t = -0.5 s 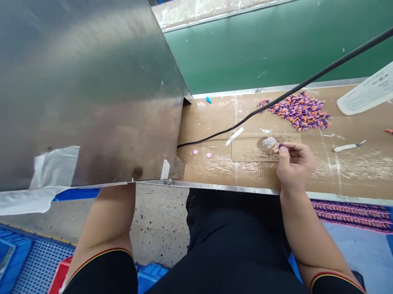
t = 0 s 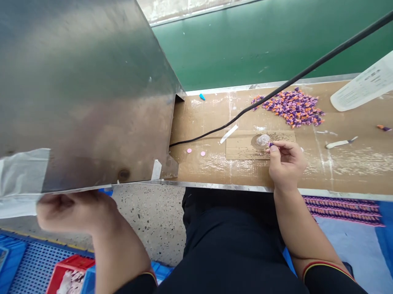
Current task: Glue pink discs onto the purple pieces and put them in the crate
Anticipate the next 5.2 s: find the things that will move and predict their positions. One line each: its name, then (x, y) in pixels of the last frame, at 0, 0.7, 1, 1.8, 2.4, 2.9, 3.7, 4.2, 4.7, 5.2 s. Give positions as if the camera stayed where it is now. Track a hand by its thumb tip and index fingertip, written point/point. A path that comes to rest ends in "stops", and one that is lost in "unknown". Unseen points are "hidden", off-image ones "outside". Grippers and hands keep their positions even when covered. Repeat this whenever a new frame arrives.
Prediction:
purple and orange piece: (271, 145) (270, 144) (266, 145) (250, 156) (274, 135) (264, 136) (246, 141) (245, 141) (246, 143) (249, 142)
pink disc: hidden (242, 157) (241, 151) (240, 151) (244, 133) (239, 137) (241, 138) (242, 138) (244, 141) (247, 140)
left hand: (71, 170)/(103, 181) (249, 155)/(247, 152) (246, 149)/(242, 148) (246, 153)/(242, 145) (242, 138)/(246, 137) (241, 138)/(240, 137) (242, 137)/(239, 139) (243, 138)/(241, 139) (247, 141)/(245, 142) (246, 143)/(248, 141)
right hand: (270, 146)/(271, 145) (270, 146)/(270, 144) (267, 148)/(265, 145) (252, 156)/(249, 156) (275, 138)/(270, 137) (268, 137)/(262, 138) (246, 143)/(242, 139) (246, 143)/(241, 139) (245, 144)/(242, 142) (249, 143)/(245, 141)

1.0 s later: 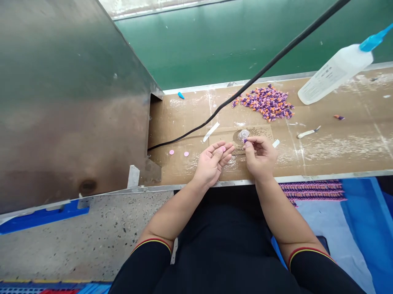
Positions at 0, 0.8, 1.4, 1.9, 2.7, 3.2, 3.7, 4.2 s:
purple and orange piece: (246, 140) (232, 152) (252, 130) (244, 132) (226, 138) (225, 138) (226, 140) (228, 139)
pink disc: (223, 149) (222, 148) (224, 131) (219, 134) (221, 135) (222, 136) (224, 138) (227, 137)
left hand: (227, 146)/(224, 146) (227, 150)/(224, 143) (222, 135)/(226, 134) (221, 136)/(220, 134) (221, 134)/(219, 136) (222, 135)/(221, 136) (226, 138)/(225, 139) (225, 140)/(228, 137)
right hand: (247, 143)/(245, 141) (234, 152)/(231, 152) (253, 133)/(249, 132) (247, 132)/(242, 134) (227, 140)/(222, 136) (226, 140)/(221, 137) (225, 141)/(223, 140) (229, 140)/(225, 139)

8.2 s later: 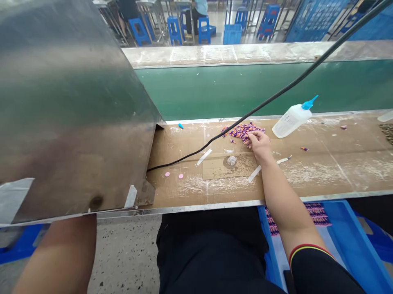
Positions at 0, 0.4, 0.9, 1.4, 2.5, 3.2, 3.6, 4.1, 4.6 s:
purple and orange piece: hidden (245, 137) (233, 156) (236, 154) (225, 189) (223, 189) (216, 187) stops
pink disc: hidden hidden hidden (100, 220) (213, 183) (208, 182) (212, 185) stops
right hand: (246, 133)/(247, 135) (244, 137)/(242, 136) (236, 156)/(232, 160) (236, 153)/(234, 156) (228, 189)/(224, 188) (222, 190)/(221, 188) (218, 190)/(215, 186) stops

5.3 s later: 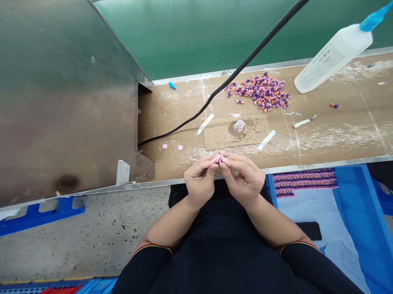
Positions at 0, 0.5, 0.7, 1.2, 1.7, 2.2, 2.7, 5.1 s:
purple and orange piece: (220, 160) (222, 158) (233, 156) (279, 150) (284, 143) (334, 160) (299, 193) hidden
pink disc: (219, 158) (219, 157) (231, 156) (275, 150) (280, 145) (328, 162) hidden hidden
left hand: (218, 164)/(220, 160) (213, 162)/(213, 152) (205, 163)/(208, 156) (213, 167)/(218, 168) (196, 174)/(201, 174) (188, 178)/(191, 177) (203, 167)/(204, 167) unknown
right hand: (221, 163)/(218, 162) (222, 163)/(218, 158) (238, 157)/(235, 157) (280, 150)/(276, 152) (289, 144)/(281, 137) (327, 157)/(322, 157) (301, 195)/(296, 194) (262, 95)/(254, 94)

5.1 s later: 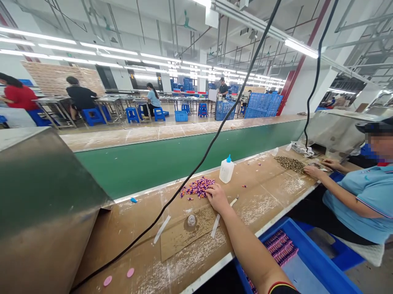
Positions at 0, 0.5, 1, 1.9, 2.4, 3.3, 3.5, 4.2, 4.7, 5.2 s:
purple and orange piece: hidden (211, 188) (210, 189) (194, 218) (193, 218) (176, 260) (182, 258) (171, 268) stops
pink disc: hidden hidden hidden (169, 261) (160, 260) (168, 260) (170, 262) (169, 267) stops
right hand: (206, 193)/(202, 193) (209, 188)/(207, 188) (208, 189)/(208, 188) (194, 219)/(193, 223) (194, 220)/(194, 222) (173, 264)/(177, 263) (180, 256)/(184, 257) (174, 270)/(167, 267) (175, 270)/(168, 267) (174, 274)/(166, 267)

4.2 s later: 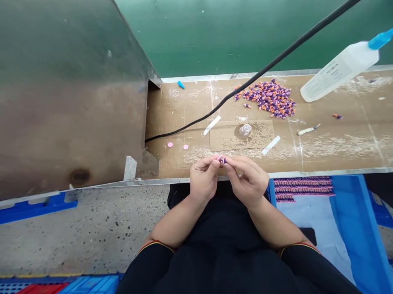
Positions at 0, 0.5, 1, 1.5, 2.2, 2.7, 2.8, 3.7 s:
purple and orange piece: (224, 161) (224, 161) (226, 162) (229, 161) (294, 145) (343, 179) (324, 191) (296, 198)
pink disc: (220, 158) (221, 159) (224, 159) (227, 159) (289, 146) hidden hidden hidden
left hand: (219, 160)/(218, 157) (221, 162)/(222, 160) (225, 165)/(227, 160) (223, 166)/(228, 157) (217, 174)/(225, 166) (229, 171)/(236, 168) (232, 169)/(240, 167) (238, 165)/(248, 165)
right hand: (226, 163)/(222, 160) (226, 163)/(222, 160) (225, 166)/(224, 160) (230, 164)/(227, 158) (295, 148)/(289, 138) (334, 177)/(329, 176) (323, 188)/(319, 189) (301, 201)/(294, 197)

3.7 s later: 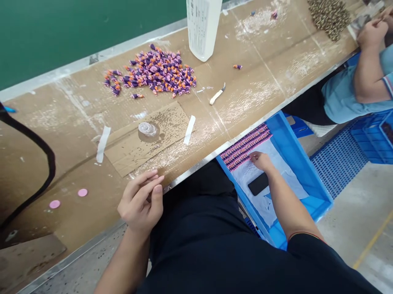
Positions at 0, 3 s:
right hand: (253, 158)/(248, 156) (137, 127)/(148, 123)

